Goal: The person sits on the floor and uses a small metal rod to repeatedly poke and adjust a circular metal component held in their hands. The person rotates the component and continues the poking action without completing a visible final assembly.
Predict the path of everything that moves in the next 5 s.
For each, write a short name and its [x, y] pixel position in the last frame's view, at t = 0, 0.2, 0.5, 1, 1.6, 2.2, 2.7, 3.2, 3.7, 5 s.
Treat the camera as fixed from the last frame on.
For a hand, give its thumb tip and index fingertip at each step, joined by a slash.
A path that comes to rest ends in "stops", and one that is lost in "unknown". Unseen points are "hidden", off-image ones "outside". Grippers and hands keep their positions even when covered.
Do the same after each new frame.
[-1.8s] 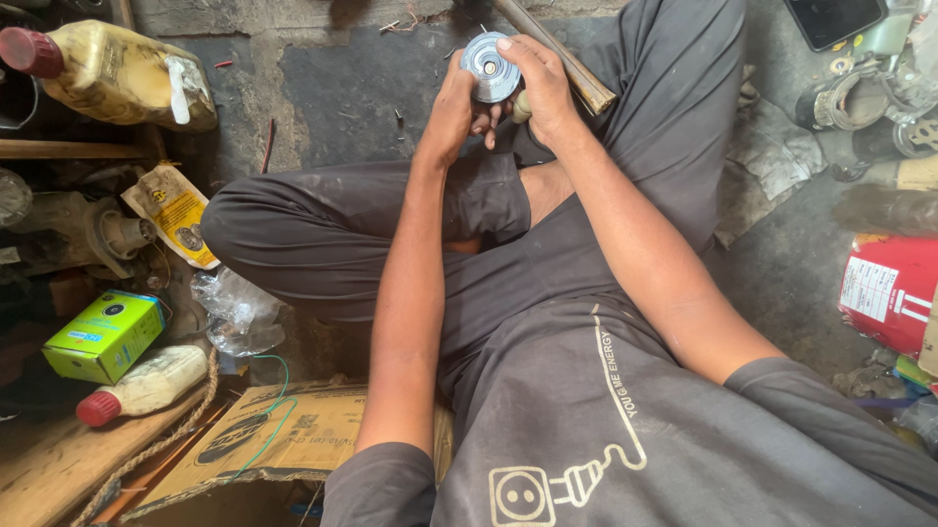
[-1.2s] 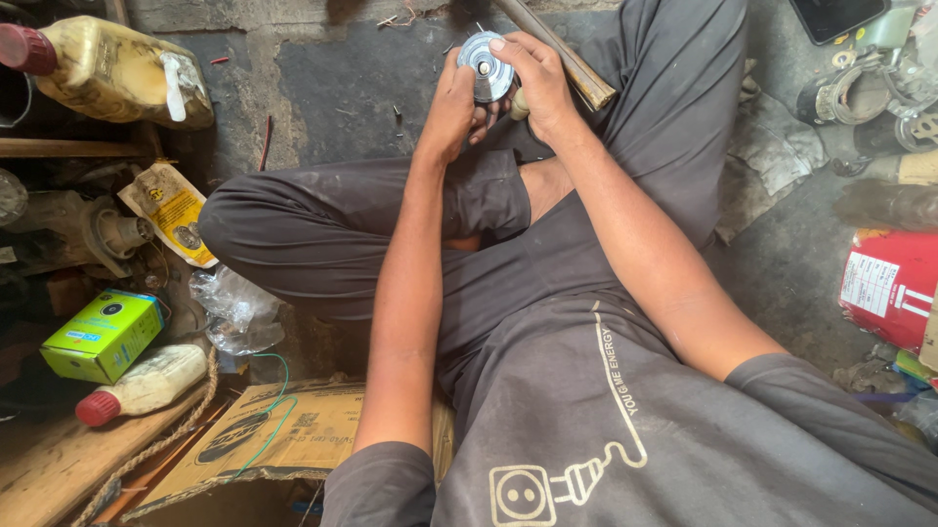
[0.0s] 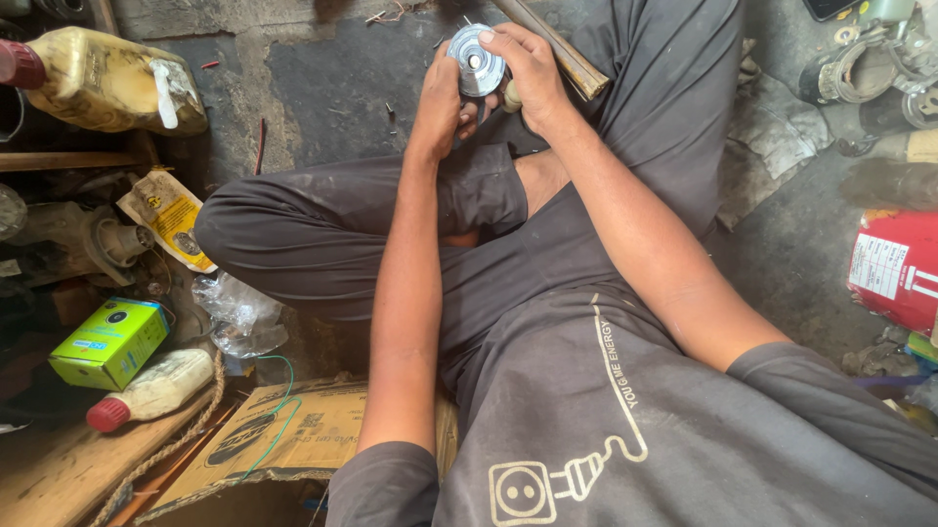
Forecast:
round silver metal component: [476, 62] [477, 64] [478, 67] [477, 71] [478, 63] [474, 53] [472, 58] [479, 56] [479, 57] [480, 82]
left hand: [451, 57]/[476, 40] [449, 53]/[479, 43] [451, 57]/[474, 74] [462, 69]/[479, 59] [435, 37]/[485, 63] [445, 31]/[467, 49] [444, 29]/[460, 60] [446, 30]/[476, 51] [459, 52]/[466, 44] [479, 106]/[466, 72]

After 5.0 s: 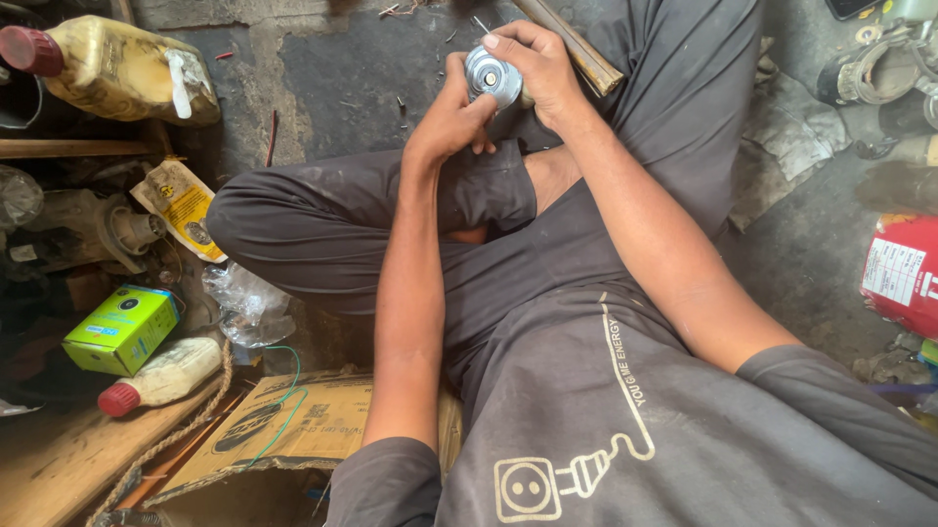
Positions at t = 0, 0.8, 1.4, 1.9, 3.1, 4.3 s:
left hand: [491, 101]/[479, 67] [472, 92]/[478, 69] [483, 89]/[477, 69] [481, 87]/[480, 67] [494, 91]/[468, 72] [403, 62]/[398, 31]
right hand: [491, 41]/[486, 43] [502, 31]/[492, 39] [498, 32]/[489, 40] [497, 34]/[491, 40] [497, 32]/[485, 38] [504, 25]/[491, 33]

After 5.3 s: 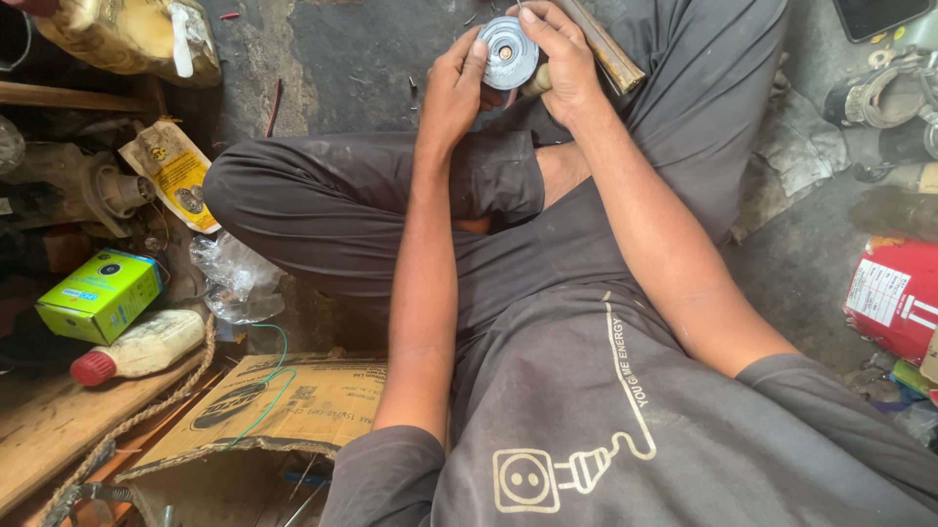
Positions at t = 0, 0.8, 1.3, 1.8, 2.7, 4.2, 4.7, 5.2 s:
left hand: [483, 41]/[495, 23] [494, 48]/[495, 29] [487, 45]/[491, 22] [469, 42]/[479, 17] [478, 44]/[476, 21] [477, 36]/[485, 49] [501, 50]/[478, 46] [483, 42]/[493, 40]

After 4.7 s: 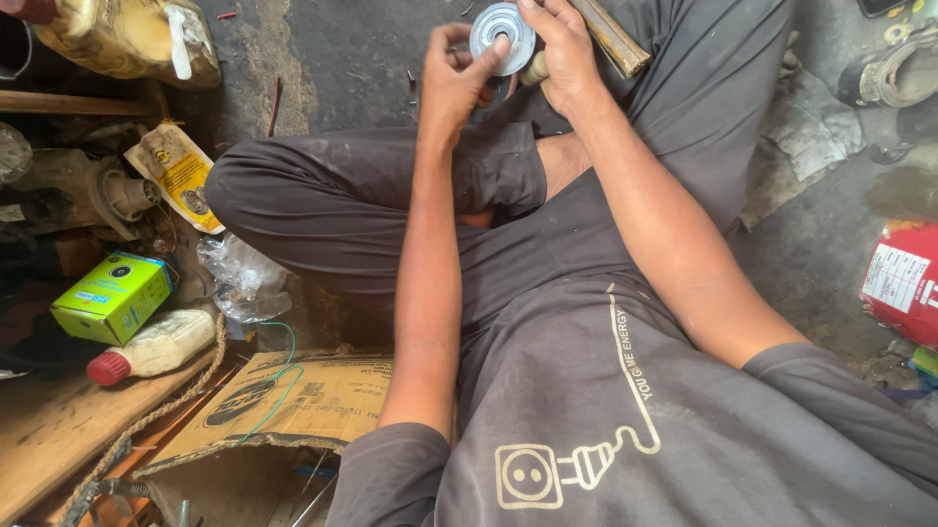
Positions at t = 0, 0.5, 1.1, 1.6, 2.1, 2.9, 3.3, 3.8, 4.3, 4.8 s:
round silver metal component: [501, 38] [503, 36] [502, 46] [502, 62] stops
thin metal rod tool with olive handle: [536, 66] [539, 63] [535, 73] [508, 21] stops
left hand: [499, 43]/[476, 39] [481, 35]/[491, 32] [485, 50]/[481, 35] [488, 71]/[485, 60] [490, 65]/[489, 55] [487, 58]/[483, 51] [488, 64]/[493, 53] [485, 61]/[485, 55] [485, 59]/[483, 51] [482, 47]/[474, 42]
right hand: [530, 0]/[518, 8] outside/[520, 7] [525, 11]/[516, 10] [508, 28]/[509, 26] stops

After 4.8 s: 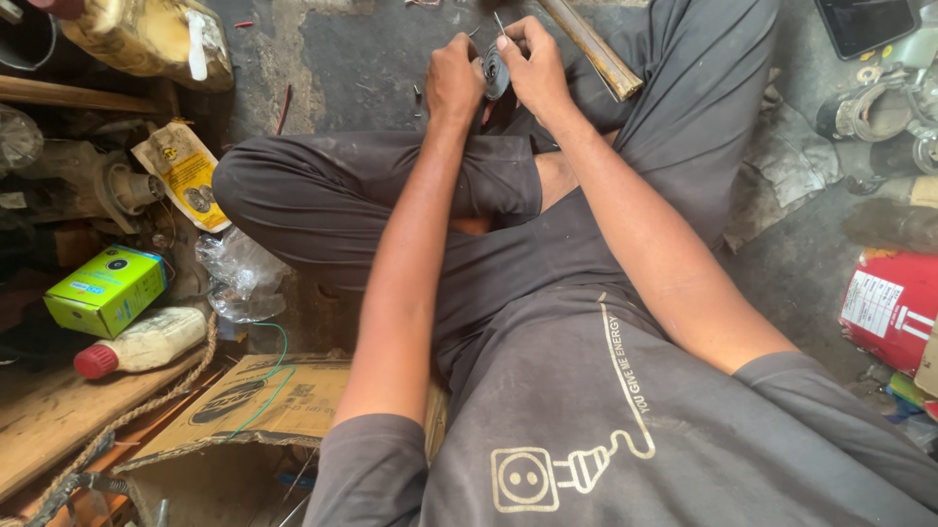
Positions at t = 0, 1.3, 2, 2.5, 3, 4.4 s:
thin metal rod tool with olive handle: [503, 31] [534, 85] [532, 88] [532, 87] [527, 93] [531, 101]
left hand: [478, 58]/[470, 53] [491, 68]/[491, 20] [481, 61]/[490, 23] [468, 51]/[489, 24] [487, 54]/[483, 46] [474, 46]/[479, 55]
right hand: [500, 41]/[503, 40] [529, 18]/[516, 18] [523, 22]/[511, 24] [526, 21]/[515, 21] [509, 33]/[500, 38] [505, 45]/[499, 40]

